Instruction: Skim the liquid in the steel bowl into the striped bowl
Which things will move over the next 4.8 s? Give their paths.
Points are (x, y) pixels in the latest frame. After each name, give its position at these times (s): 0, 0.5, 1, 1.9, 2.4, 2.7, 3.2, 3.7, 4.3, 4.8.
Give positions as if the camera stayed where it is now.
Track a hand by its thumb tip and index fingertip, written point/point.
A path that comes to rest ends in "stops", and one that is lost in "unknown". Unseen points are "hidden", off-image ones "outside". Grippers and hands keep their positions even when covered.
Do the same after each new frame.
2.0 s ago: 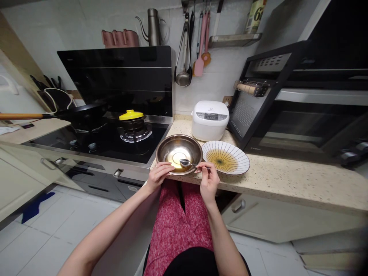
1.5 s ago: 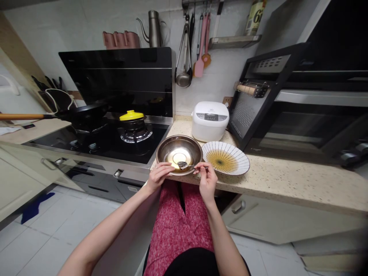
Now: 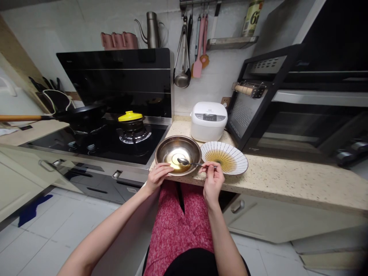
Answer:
metal spoon: (195, 164) (207, 159) (222, 159) (219, 160) (200, 164) (192, 167) (190, 168) (193, 167) (201, 162) (212, 158)
right hand: (211, 164)/(206, 166) (225, 162)/(220, 163) (241, 166)/(236, 167) (221, 170)/(214, 167) (215, 169)/(209, 170) (202, 169)/(197, 171) (200, 167)/(196, 170) (207, 167)/(202, 168) (219, 165)/(214, 166) (230, 162)/(225, 163)

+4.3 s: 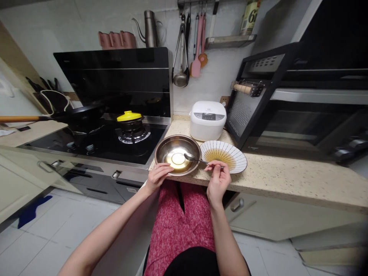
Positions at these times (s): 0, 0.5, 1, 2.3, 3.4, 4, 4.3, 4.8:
metal spoon: (201, 161) (211, 157) (222, 159) (203, 164) (191, 167) (196, 165) (200, 162) (213, 157)
right hand: (218, 164)/(213, 165) (229, 160)/(224, 162) (238, 164)/(233, 164) (215, 169)/(209, 170) (202, 166)/(197, 168) (209, 166)/(204, 168) (215, 164)/(210, 166) (231, 161)/(226, 162)

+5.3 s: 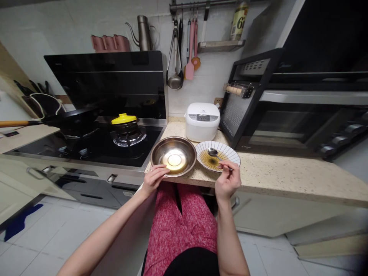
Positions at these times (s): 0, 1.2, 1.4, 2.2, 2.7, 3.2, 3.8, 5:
metal spoon: (219, 159) (189, 167) (187, 167) (185, 168) (192, 165) (204, 158) (217, 159) (188, 168)
right hand: (227, 166)/(221, 165) (198, 168)/(192, 170) (196, 168)/(191, 170) (197, 166)/(193, 169) (206, 165)/(202, 167) (222, 161)/(217, 162) (224, 166)/(219, 165) (198, 165)/(194, 168)

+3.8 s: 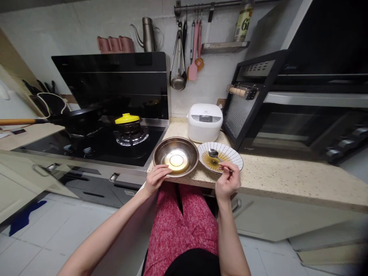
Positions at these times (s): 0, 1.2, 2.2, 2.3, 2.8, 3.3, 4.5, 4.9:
metal spoon: (220, 160) (190, 169) (192, 167) (194, 165) (205, 160) (220, 161) (211, 164) (188, 170)
right hand: (227, 167)/(221, 166) (200, 166)/(196, 169) (206, 165)/(202, 168) (208, 165)/(204, 167) (222, 162)/(217, 164) (236, 166)/(230, 167) (226, 173)/(221, 173) (200, 170)/(195, 172)

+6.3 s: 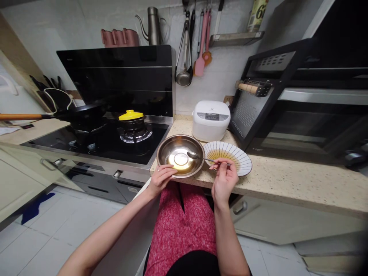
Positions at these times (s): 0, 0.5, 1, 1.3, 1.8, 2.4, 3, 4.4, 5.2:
metal spoon: (206, 159) (221, 155) (227, 160) (224, 160) (198, 167) (193, 170) (196, 166) (228, 162) (199, 167)
right hand: (224, 161)/(219, 162) (241, 159)/(235, 161) (231, 169)/(225, 167) (226, 171)/(220, 169) (212, 169)/(206, 170) (203, 168)/(199, 171) (211, 168)/(207, 169) (232, 171)/(227, 168) (213, 170)/(207, 172)

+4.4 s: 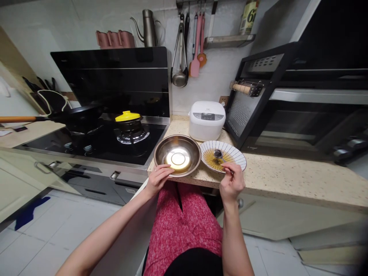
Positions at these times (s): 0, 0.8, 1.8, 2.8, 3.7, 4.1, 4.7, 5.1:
metal spoon: (223, 160) (195, 166) (189, 168) (211, 155) (222, 160) (220, 162) (190, 169) (189, 168)
right hand: (227, 168)/(222, 167) (208, 169)/(203, 171) (204, 166)/(200, 168) (230, 156)/(225, 158) (224, 169)/(219, 168) (232, 172)/(226, 170) (200, 166)/(196, 169) (201, 166)/(197, 168)

